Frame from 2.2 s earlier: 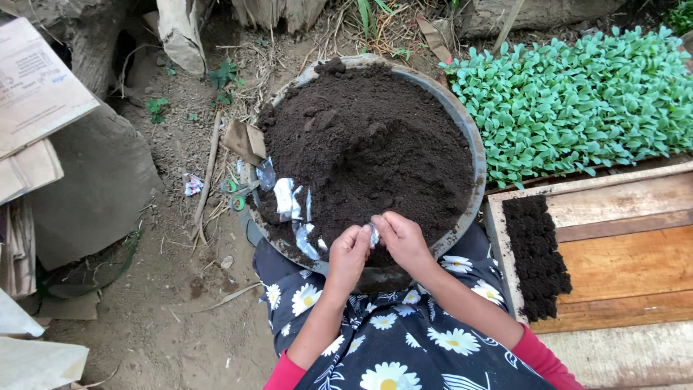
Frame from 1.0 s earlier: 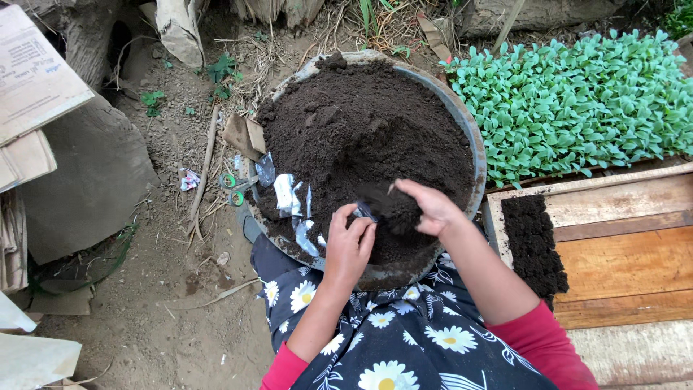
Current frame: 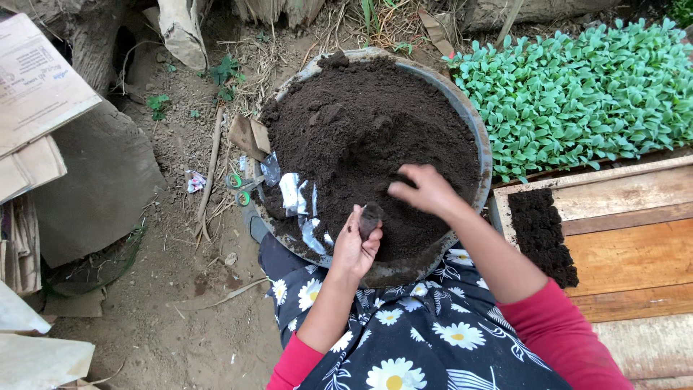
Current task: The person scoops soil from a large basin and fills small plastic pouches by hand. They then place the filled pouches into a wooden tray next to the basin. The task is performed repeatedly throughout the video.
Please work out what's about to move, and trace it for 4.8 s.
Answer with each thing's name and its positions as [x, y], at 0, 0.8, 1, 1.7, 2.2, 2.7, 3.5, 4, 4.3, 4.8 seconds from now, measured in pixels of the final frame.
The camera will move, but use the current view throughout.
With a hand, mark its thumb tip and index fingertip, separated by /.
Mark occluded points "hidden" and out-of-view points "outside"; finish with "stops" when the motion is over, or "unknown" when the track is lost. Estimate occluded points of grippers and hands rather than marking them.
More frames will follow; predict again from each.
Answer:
small clear plastic pouch: [369, 222] [365, 220] [366, 221] [447, 228] [619, 282] [578, 299] [573, 296] hidden hidden hidden
small clear plastic pouch: hidden hidden hidden hidden hidden hidden [312, 242] [312, 242] [312, 242] [329, 226]
left hand: [358, 205]/[369, 216] [350, 202]/[362, 210] [355, 203]/[365, 211] [384, 214]/[402, 224] [299, 221]/[295, 222] [294, 229]/[284, 230] [284, 227]/[280, 228] [300, 224]/[299, 217] [312, 224]/[314, 215] [319, 222]/[323, 211]
right hand: [385, 195]/[390, 182] [375, 220]/[362, 200] [376, 220]/[366, 205] [447, 240]/[438, 222] [605, 286]/[605, 283] [581, 312]/[580, 293] [581, 313]/[581, 292] [552, 235]/[547, 212] [447, 192]/[447, 178] [378, 207]/[376, 199]

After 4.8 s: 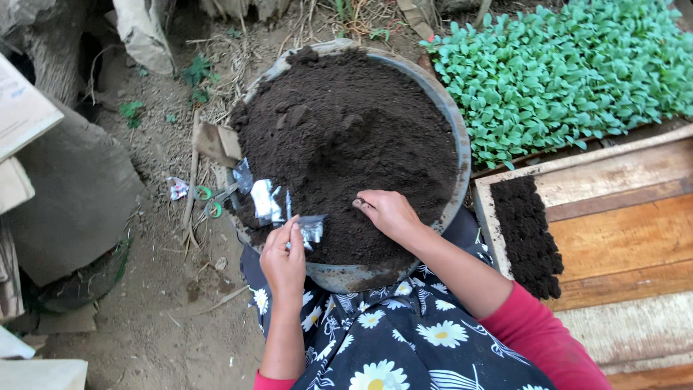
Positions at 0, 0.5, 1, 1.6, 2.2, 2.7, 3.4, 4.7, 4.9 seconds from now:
small clear plastic pouch: [310, 229] [328, 226] [349, 227] [357, 233] [361, 234] [349, 222] [357, 226] stops
left hand: [294, 229]/[297, 218] [303, 227]/[311, 221] [344, 232]/[316, 197] [343, 227]/[353, 227] [348, 230]/[348, 231] [359, 229]/[356, 230] [337, 214]/[347, 212] [345, 221]/[355, 213] [346, 219]/[357, 211]
right hand: [357, 207]/[355, 199] [350, 225]/[350, 211] [354, 235]/[360, 236] [364, 234]/[363, 236] [382, 206]/[393, 192] [368, 173]/[364, 176] [359, 202]/[355, 190] [359, 217]/[359, 222] [362, 219]/[360, 222]

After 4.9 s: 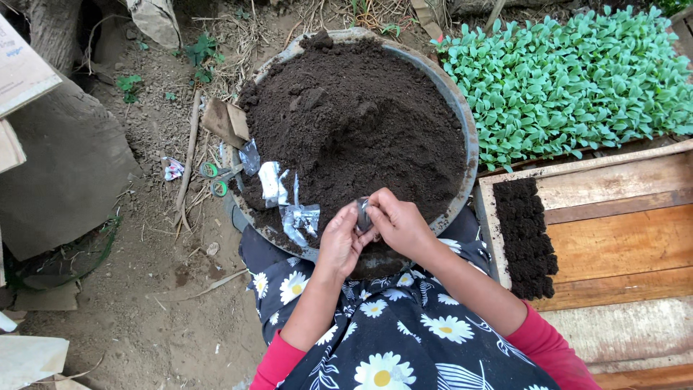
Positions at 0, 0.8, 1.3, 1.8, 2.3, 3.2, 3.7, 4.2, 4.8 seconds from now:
small clear plastic pouch: [364, 214] [344, 210] [354, 213] [357, 215] [376, 236] [602, 282] [555, 288] [548, 282] hidden
small clear plastic pouch: [302, 218] [302, 218] [302, 218] [302, 218] [302, 218] hidden hidden [300, 203] [375, 208]
left hand: [354, 207]/[364, 200] [335, 197]/[354, 197] [342, 199]/[352, 200] [350, 202]/[359, 207] [361, 217]/[383, 224] unknown
right hand: [373, 207]/[370, 209] [368, 212]/[368, 189] [369, 212]/[358, 191] [368, 216]/[359, 204] [382, 244]/[365, 228] [583, 290]/[591, 284] [557, 296]/[558, 278] [554, 292]/[554, 272] [462, 187]/[459, 169]

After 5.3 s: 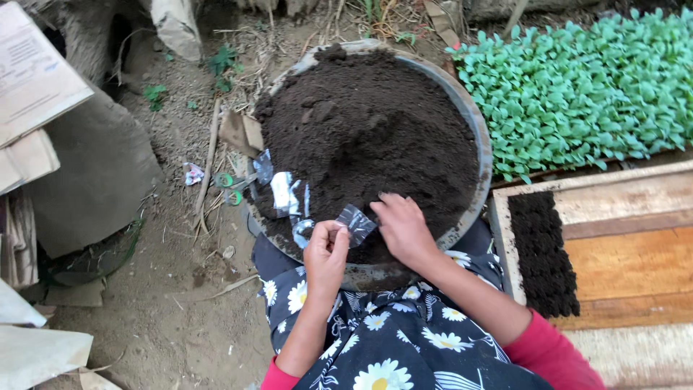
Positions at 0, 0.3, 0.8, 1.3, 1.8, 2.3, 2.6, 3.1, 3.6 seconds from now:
small clear plastic pouch: [354, 224] [367, 228] [374, 233] [358, 236] [353, 211] [371, 215] [370, 222] [360, 227] [365, 228]
left hand: [344, 232]/[346, 230] [360, 232]/[365, 236] [359, 233]/[373, 235] [346, 230]/[346, 230] [364, 224]/[361, 222] [391, 231]/[385, 230] [355, 210]/[364, 207] [347, 208]/[361, 214] [350, 210]/[364, 217]
right hand: [380, 226]/[373, 208] [374, 224]/[375, 236] [383, 233]/[376, 227] [342, 206]/[345, 191] [384, 179]/[379, 180] [382, 212]/[375, 199] [384, 206]/[381, 190] [388, 227]/[382, 206] [380, 229]/[366, 207]

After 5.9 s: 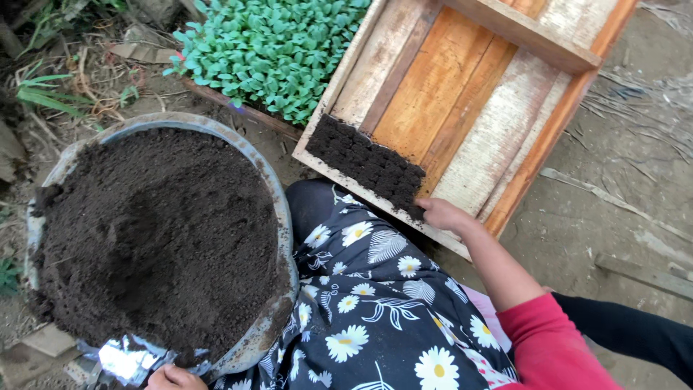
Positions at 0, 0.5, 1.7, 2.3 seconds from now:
left hand: [168, 362]/[170, 367] [155, 374]/[157, 371] [173, 356]/[137, 350] [197, 324]/[214, 329]
right hand: [432, 214]/[416, 200] [310, 192]/[299, 184] [200, 316]/[203, 320] [219, 306]/[225, 311]

